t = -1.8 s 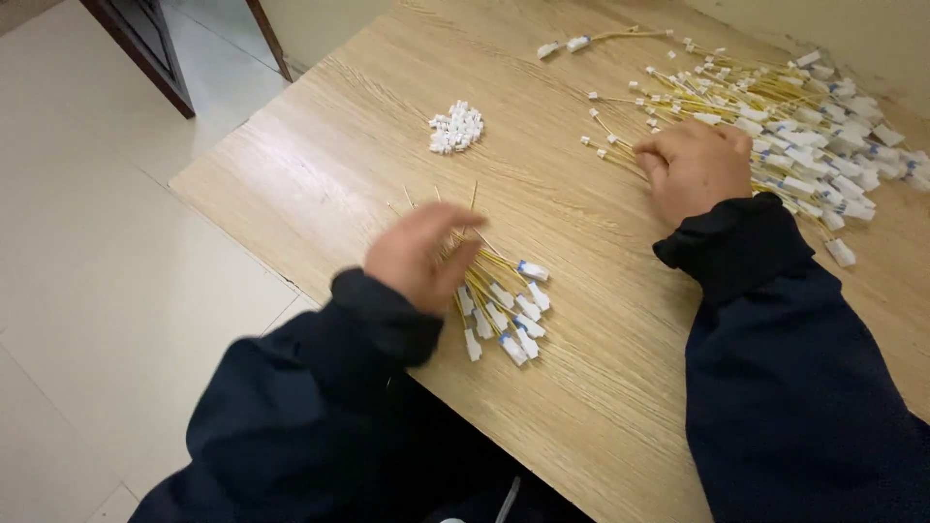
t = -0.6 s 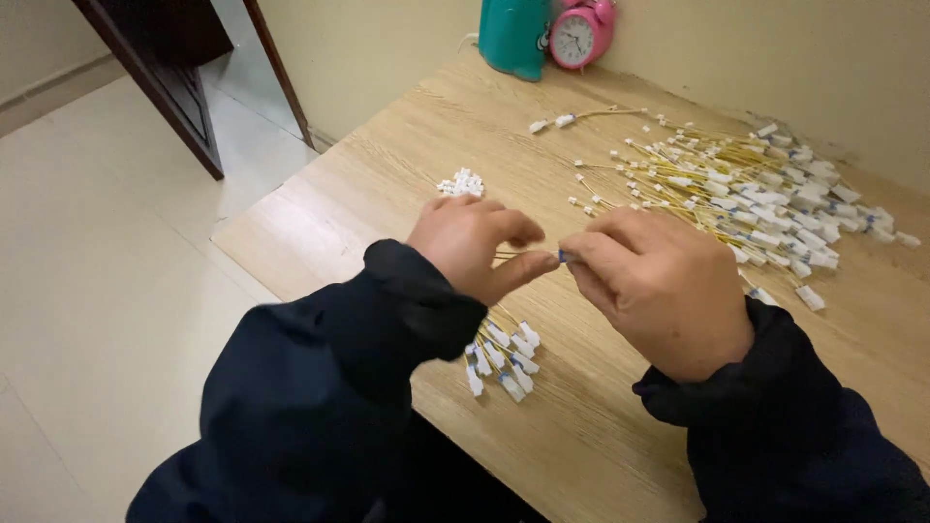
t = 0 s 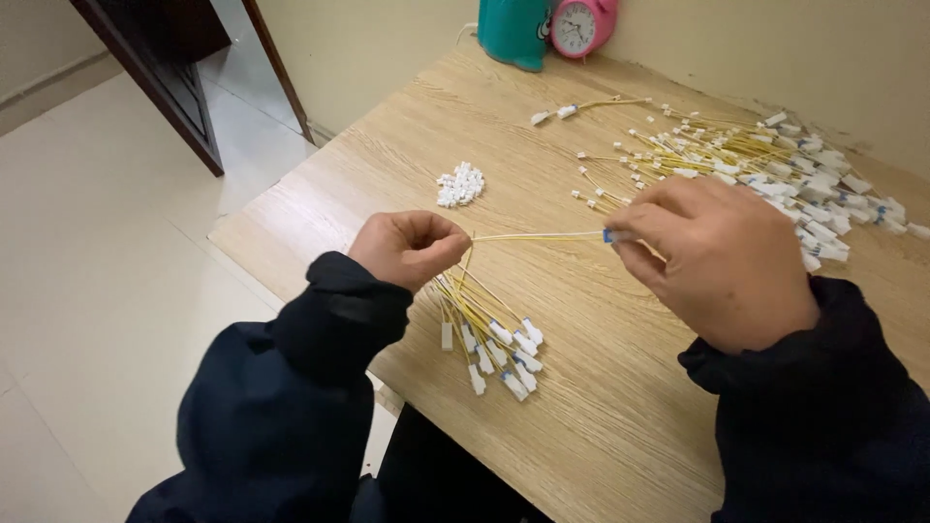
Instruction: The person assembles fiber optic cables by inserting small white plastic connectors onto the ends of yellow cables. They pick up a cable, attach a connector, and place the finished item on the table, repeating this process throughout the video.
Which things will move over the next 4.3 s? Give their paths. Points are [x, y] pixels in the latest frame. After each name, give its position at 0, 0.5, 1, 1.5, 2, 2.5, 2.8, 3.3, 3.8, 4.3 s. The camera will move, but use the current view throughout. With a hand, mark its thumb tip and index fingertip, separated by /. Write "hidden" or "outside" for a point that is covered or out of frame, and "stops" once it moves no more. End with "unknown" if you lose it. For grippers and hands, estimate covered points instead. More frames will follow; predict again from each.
yellow two-wire cable with white and blue plug: [541, 235] [534, 257] [525, 262] [524, 262] [521, 263] [521, 265] [521, 265] [520, 266] [527, 252] [537, 248]
small white plastic connector: hidden hidden hidden hidden hidden hidden hidden hidden [472, 186] [502, 225]
left hand: [467, 240]/[460, 251] [515, 269]/[512, 257] [508, 271]/[504, 265] [461, 210]/[460, 204] [462, 208]/[462, 196] [470, 196]/[466, 201] [465, 213]/[465, 205] [468, 211]/[465, 204] [471, 190]/[471, 177] [495, 227]/[500, 210]
right hand: [614, 228]/[615, 227] [527, 250]/[526, 261] [518, 259]/[518, 263] [522, 264]/[522, 261] [520, 267]/[519, 265] [518, 269]/[519, 266] [518, 269]/[518, 267] [518, 271]/[516, 267] [525, 251]/[522, 252] [535, 240]/[532, 245]

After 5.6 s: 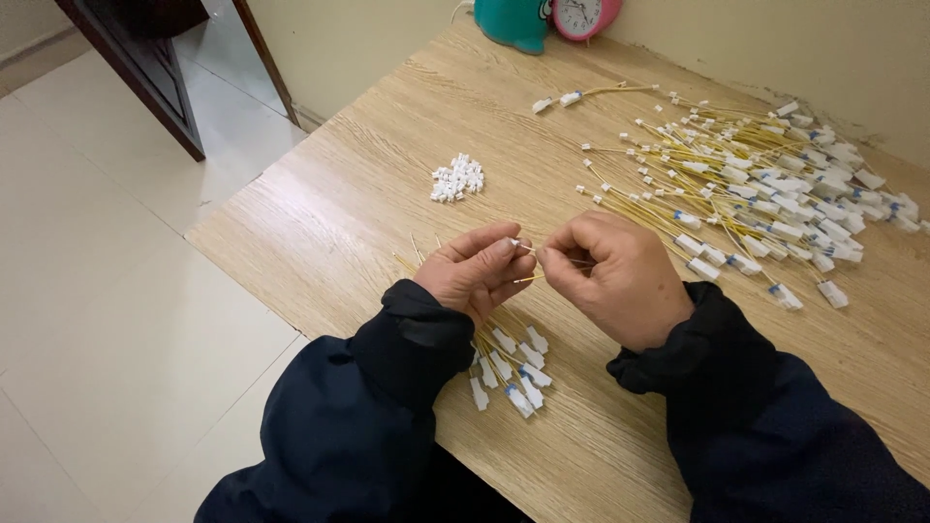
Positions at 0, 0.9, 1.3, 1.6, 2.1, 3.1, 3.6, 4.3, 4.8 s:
yellow two-wire cable with white and blue plug: [549, 263] [547, 263] [541, 256] [545, 250] [545, 250] [546, 251] [542, 252] [602, 243] [646, 236]
small white plastic connector: [516, 243] [514, 243] [507, 239] [514, 247] [515, 248] [519, 249] [521, 249] [563, 220] [596, 197]
left hand: [507, 244]/[514, 226] [500, 240]/[508, 229] [494, 238]/[494, 222] [502, 244]/[503, 226] [502, 245]/[505, 226] [507, 245]/[508, 229] [512, 247]/[507, 227] [479, 286]/[485, 273] [495, 337]/[498, 328]
right hand: [543, 252]/[550, 259] [530, 253]/[524, 247] [515, 280]/[511, 277] [533, 252]/[536, 257] [541, 249]/[545, 258] [540, 249]/[545, 263] [535, 246]/[538, 261] [581, 244]/[589, 235] [527, 304]/[544, 309]

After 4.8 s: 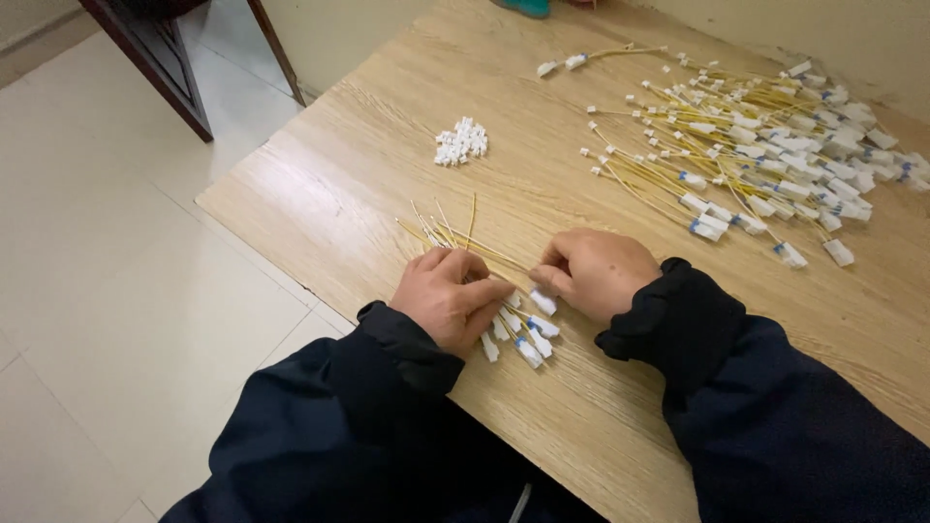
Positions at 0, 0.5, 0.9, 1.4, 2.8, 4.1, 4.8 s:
yellow two-wire cable with white and blue plug: [501, 260] [577, 199] [563, 190] [571, 187] [569, 222] [588, 214] [587, 226]
small white plastic connector: hidden hidden hidden hidden hidden [499, 189] [529, 215]
left hand: [501, 301]/[505, 292] [493, 271]/[512, 260] [573, 202]/[561, 160] [500, 203]/[498, 207] [463, 171]/[461, 161] [496, 194]/[502, 172] [527, 228]/[542, 201]
right hand: [533, 268]/[550, 274] [604, 205]/[615, 195] [610, 211]/[616, 169] [641, 204]/[639, 165] [563, 218]/[560, 215] [581, 205]/[577, 197] [580, 217]/[578, 211]

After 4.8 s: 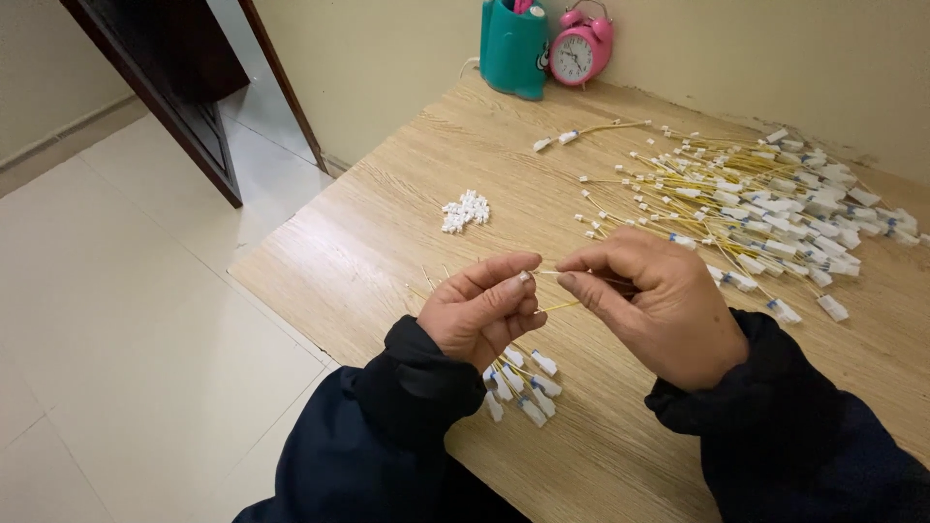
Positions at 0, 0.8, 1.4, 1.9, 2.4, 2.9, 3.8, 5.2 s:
left hand: [522, 288]/[535, 263] [525, 292]/[529, 270] [527, 292]/[529, 278] [526, 294]/[531, 279] [526, 294]/[535, 279] [526, 292]/[533, 279] [524, 290]/[532, 278] [516, 284]/[510, 267]
right hand: [564, 279]/[563, 274] [565, 281]/[565, 289] [565, 286]/[566, 290] [561, 286]/[565, 291] [565, 287]/[568, 292] [564, 282]/[569, 290] [562, 287]/[561, 292] [546, 323]/[530, 313]

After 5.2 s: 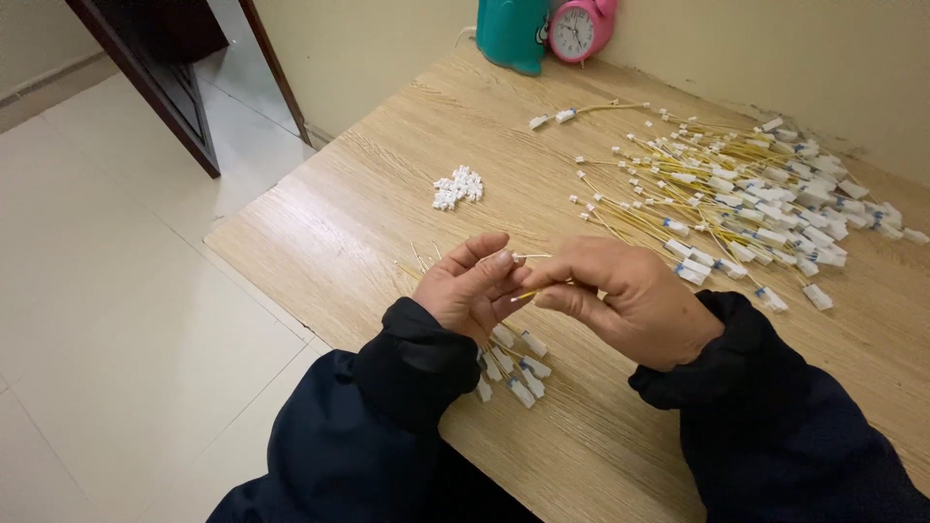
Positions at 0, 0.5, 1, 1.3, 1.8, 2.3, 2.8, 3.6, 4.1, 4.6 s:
yellow two-wire cable with white and blue plug: [552, 273] [560, 261] [557, 261] [559, 262] [555, 256] [554, 256] [551, 234] [616, 234] [616, 234] hidden
small white plastic connector: [514, 257] [525, 261] [528, 264] [530, 265] [531, 262] [530, 257] [496, 245] [580, 213] [580, 213] hidden
yellow two-wire cable with white and blue plug: hidden hidden hidden hidden hidden hidden hidden [488, 310] [521, 269] [548, 219]
left hand: [509, 260]/[504, 242] [516, 263]/[511, 246] [519, 267]/[515, 247] [524, 270]/[518, 250] [523, 264]/[515, 244] [523, 258]/[511, 240] [489, 247]/[478, 227] [488, 316]/[480, 286] [481, 312]/[471, 287] [478, 236]/[471, 202]
right hand: [542, 298]/[526, 287] [549, 265]/[556, 270] [548, 262]/[561, 274] [550, 263]/[563, 274] [546, 258]/[558, 266] [543, 255]/[555, 263] [549, 242]/[559, 245] [528, 341]/[541, 329] [579, 274]/[593, 268] [617, 223]/[608, 212]

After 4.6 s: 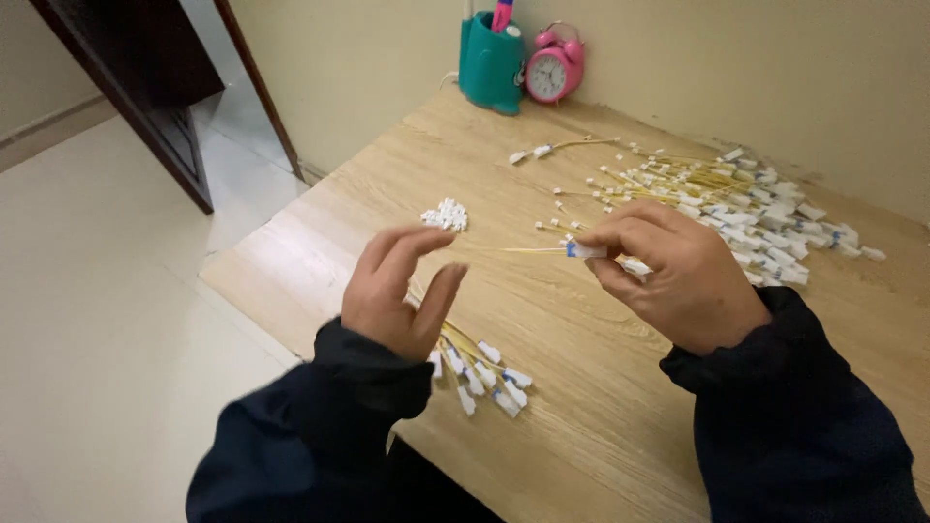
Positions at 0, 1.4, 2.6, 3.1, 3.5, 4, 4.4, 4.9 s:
yellow two-wire cable with white and blue plug: [529, 251] [524, 299] [529, 296] [532, 283] [506, 236] [524, 226] [529, 234] [530, 234]
left hand: [463, 269]/[456, 238] [512, 306]/[509, 294] [443, 234]/[447, 221] [469, 232]/[463, 227] [470, 228]/[463, 222] [483, 213]/[490, 201] [486, 221]/[493, 213] [487, 222]/[494, 213]
right hand: [591, 253]/[582, 245] [522, 300]/[514, 299] [523, 284]/[518, 281] [527, 270]/[522, 265] [498, 224]/[494, 222] [511, 201]/[506, 197] [516, 206]/[513, 208] [516, 206]/[514, 208]

